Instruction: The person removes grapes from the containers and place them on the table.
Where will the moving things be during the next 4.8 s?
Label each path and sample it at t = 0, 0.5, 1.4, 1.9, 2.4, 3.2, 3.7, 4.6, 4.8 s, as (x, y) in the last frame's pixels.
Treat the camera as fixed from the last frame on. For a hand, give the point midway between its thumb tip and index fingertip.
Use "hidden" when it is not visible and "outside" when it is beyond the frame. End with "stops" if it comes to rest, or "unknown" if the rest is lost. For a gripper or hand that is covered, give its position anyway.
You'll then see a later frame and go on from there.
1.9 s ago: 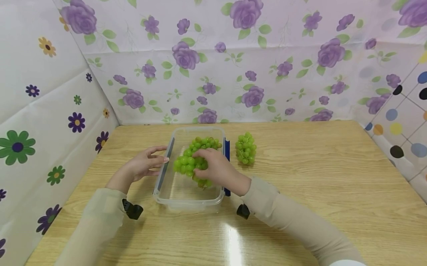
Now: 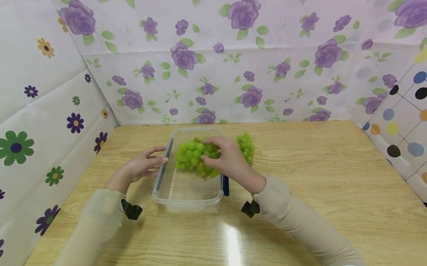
bunch of green grapes: (199, 158) (205, 152) (220, 143) (232, 136) (240, 136) (250, 133) (254, 132) (261, 138) (262, 138)
right hand: (200, 150) (207, 144) (224, 137) (234, 134) (244, 134) (254, 130) (258, 130) (264, 132) (265, 132)

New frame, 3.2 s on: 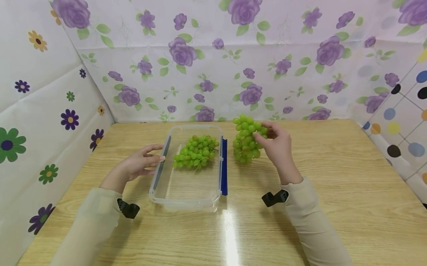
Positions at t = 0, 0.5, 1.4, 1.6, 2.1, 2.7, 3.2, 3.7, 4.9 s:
bunch of green grapes: (250, 132) (254, 131) (262, 137) (263, 137) (265, 139) (266, 144) (265, 147) stops
right hand: (253, 129) (257, 129) (264, 130) (265, 131) (267, 133) (267, 137) (264, 139) stops

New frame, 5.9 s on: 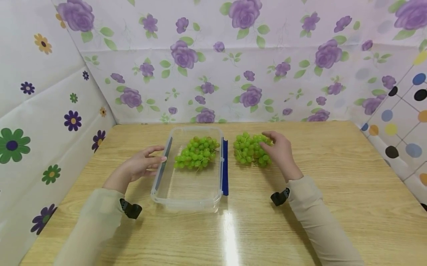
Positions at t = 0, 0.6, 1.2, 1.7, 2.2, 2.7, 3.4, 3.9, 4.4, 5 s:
right hand: (258, 138) (243, 137) (224, 140) (210, 143) (203, 148) (197, 150) (191, 154) (189, 156) stops

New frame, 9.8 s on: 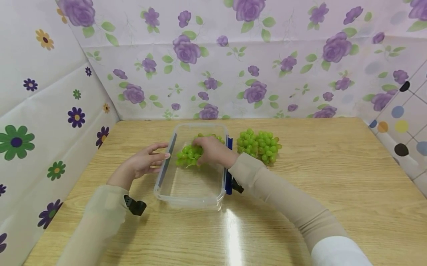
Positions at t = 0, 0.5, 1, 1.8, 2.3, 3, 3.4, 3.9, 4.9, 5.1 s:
bunch of green grapes: (195, 154) (195, 153) (196, 152) (197, 149) (198, 148) (203, 145) (204, 144) (207, 141) (214, 137) (216, 135)
right hand: (193, 155) (192, 153) (193, 151) (195, 147) (197, 145) (200, 140) (201, 139) (204, 136) (211, 130) (213, 129)

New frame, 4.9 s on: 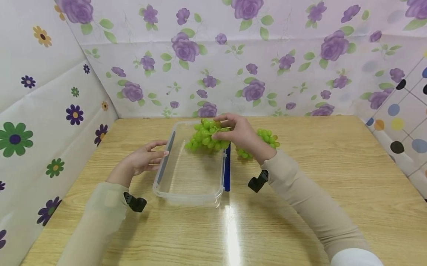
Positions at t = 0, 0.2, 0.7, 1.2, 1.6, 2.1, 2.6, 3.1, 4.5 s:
bunch of green grapes: (213, 134) (215, 133) (222, 129) (230, 125) (236, 125) (242, 131) (247, 138) (251, 144) (258, 163)
right hand: (210, 128) (212, 127) (219, 122) (228, 119) (235, 120) (242, 127) (247, 134) (252, 140) (259, 159)

